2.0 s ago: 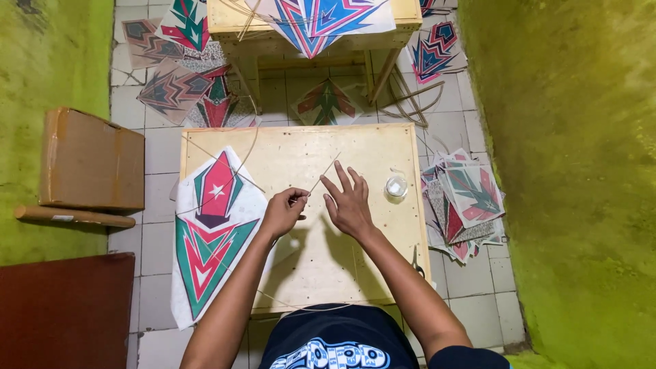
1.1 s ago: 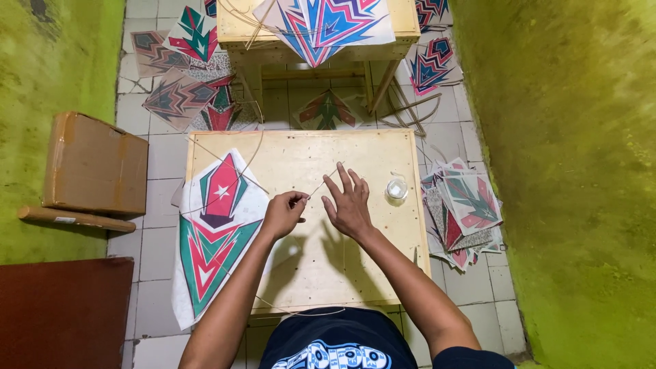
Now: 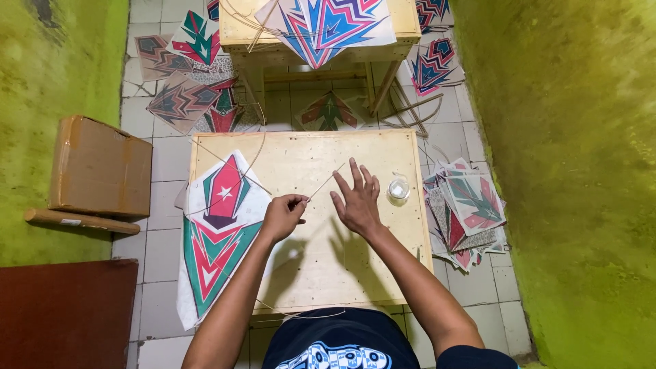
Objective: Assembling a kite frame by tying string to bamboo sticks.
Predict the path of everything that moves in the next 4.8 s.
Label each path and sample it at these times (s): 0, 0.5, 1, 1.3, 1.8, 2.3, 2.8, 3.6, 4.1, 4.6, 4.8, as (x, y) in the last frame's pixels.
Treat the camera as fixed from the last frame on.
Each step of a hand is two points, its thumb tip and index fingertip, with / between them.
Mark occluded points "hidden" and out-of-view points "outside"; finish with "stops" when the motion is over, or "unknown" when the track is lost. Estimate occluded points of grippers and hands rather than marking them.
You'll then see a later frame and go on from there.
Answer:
right hand: (332, 193)/(334, 175) (332, 192)/(333, 180) (320, 211)/(321, 193) (329, 194)/(333, 172) (326, 196)/(329, 175) (326, 197)/(326, 177) (316, 208)/(314, 189) (387, 198)/(396, 189) (389, 198)/(398, 190) (343, 182)/(343, 164) (341, 181)/(342, 163)

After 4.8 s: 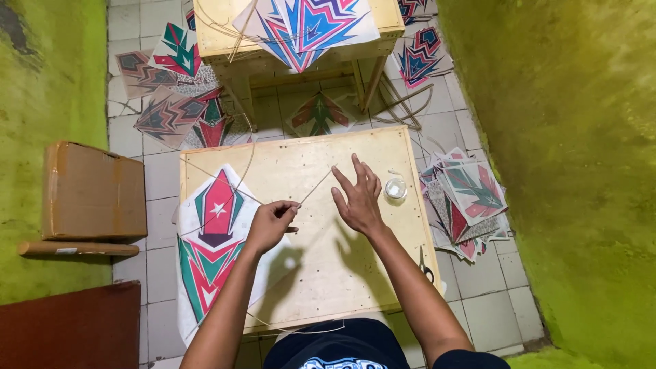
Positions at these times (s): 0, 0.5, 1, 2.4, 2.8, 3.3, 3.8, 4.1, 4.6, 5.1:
right hand: (334, 189)/(333, 170) (334, 190)/(333, 172) (328, 195)/(328, 178) (326, 192)/(329, 171) (313, 208)/(315, 186) (320, 206)/(320, 185) (314, 215)/(310, 194) (335, 189)/(335, 169) (331, 195)/(337, 174) (321, 193)/(334, 173)

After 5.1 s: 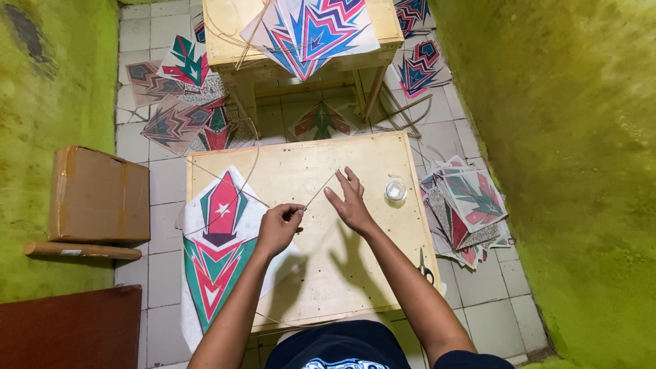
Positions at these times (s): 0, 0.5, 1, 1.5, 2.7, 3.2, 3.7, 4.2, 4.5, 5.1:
right hand: (324, 190)/(336, 172) (313, 210)/(322, 184) (322, 207)/(325, 184) (328, 198)/(330, 183) (315, 217)/(314, 194) (313, 226)/(308, 204) (342, 191)/(345, 171) (356, 190)/(362, 174) (359, 199)/(362, 184) (360, 224)/(363, 209)

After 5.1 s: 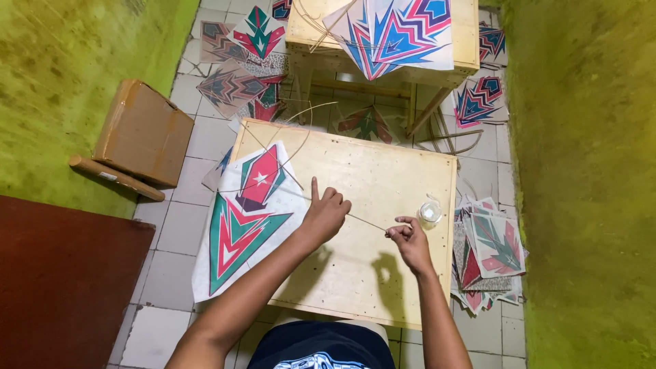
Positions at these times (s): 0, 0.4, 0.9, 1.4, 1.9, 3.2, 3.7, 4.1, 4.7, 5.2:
thin bamboo kite frame: (323, 203) (317, 174) (309, 174) (304, 177) (301, 181) (308, 184) stops
left hand: (341, 213)/(342, 212) (311, 179)/(302, 163) (282, 167)/(288, 161) (286, 182)/(295, 170) (297, 194)/(303, 189) (294, 193)/(303, 183) (299, 190)/(299, 183) (300, 190)/(304, 188) stops
right hand: (391, 232)/(397, 218) (396, 241)/(405, 232) (397, 249)/(401, 239) (387, 221)/(396, 205) (281, 180)/(281, 154) (336, 187)/(343, 171) (418, 226)/(428, 215) (419, 216)/(425, 213) (347, 213)/(346, 195) (328, 208)/(311, 185)

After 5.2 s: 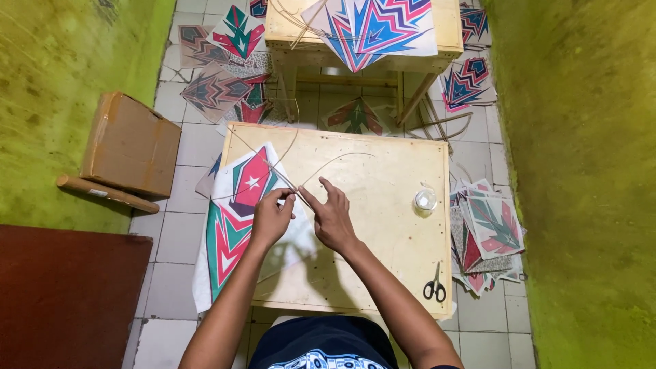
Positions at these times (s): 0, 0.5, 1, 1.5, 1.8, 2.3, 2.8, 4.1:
right hand: (320, 209)/(300, 188) (330, 210)/(314, 187) (328, 205)/(305, 185) (323, 202)/(303, 191) (327, 207)/(304, 188) (309, 188)/(310, 191) (315, 181)/(316, 185) (394, 196)/(398, 191)

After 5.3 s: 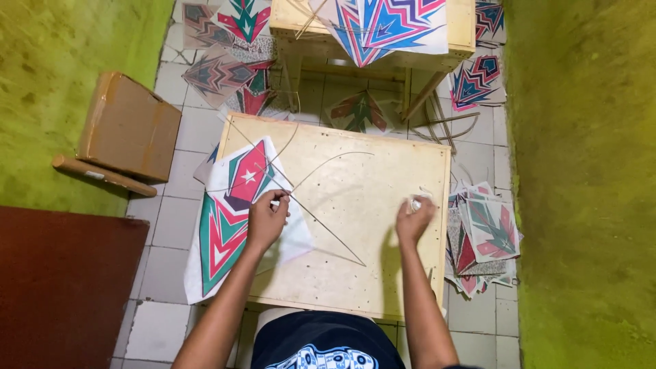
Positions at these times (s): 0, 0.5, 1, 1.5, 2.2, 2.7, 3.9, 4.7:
thin bamboo kite frame: (290, 194) (302, 198) (303, 200) (297, 195) (297, 199) stops
left hand: (285, 200)/(288, 196) (297, 203)/(300, 200) (297, 205)/(300, 202) (292, 201)/(295, 198) (292, 206)/(295, 203) stops
right hand: (407, 203)/(414, 198) (322, 186)/(324, 180) (321, 178)/(323, 176) (317, 189)/(314, 180) (338, 166)/(338, 164) (302, 191)/(307, 192) (338, 164)/(340, 165) (339, 187)/(339, 181)

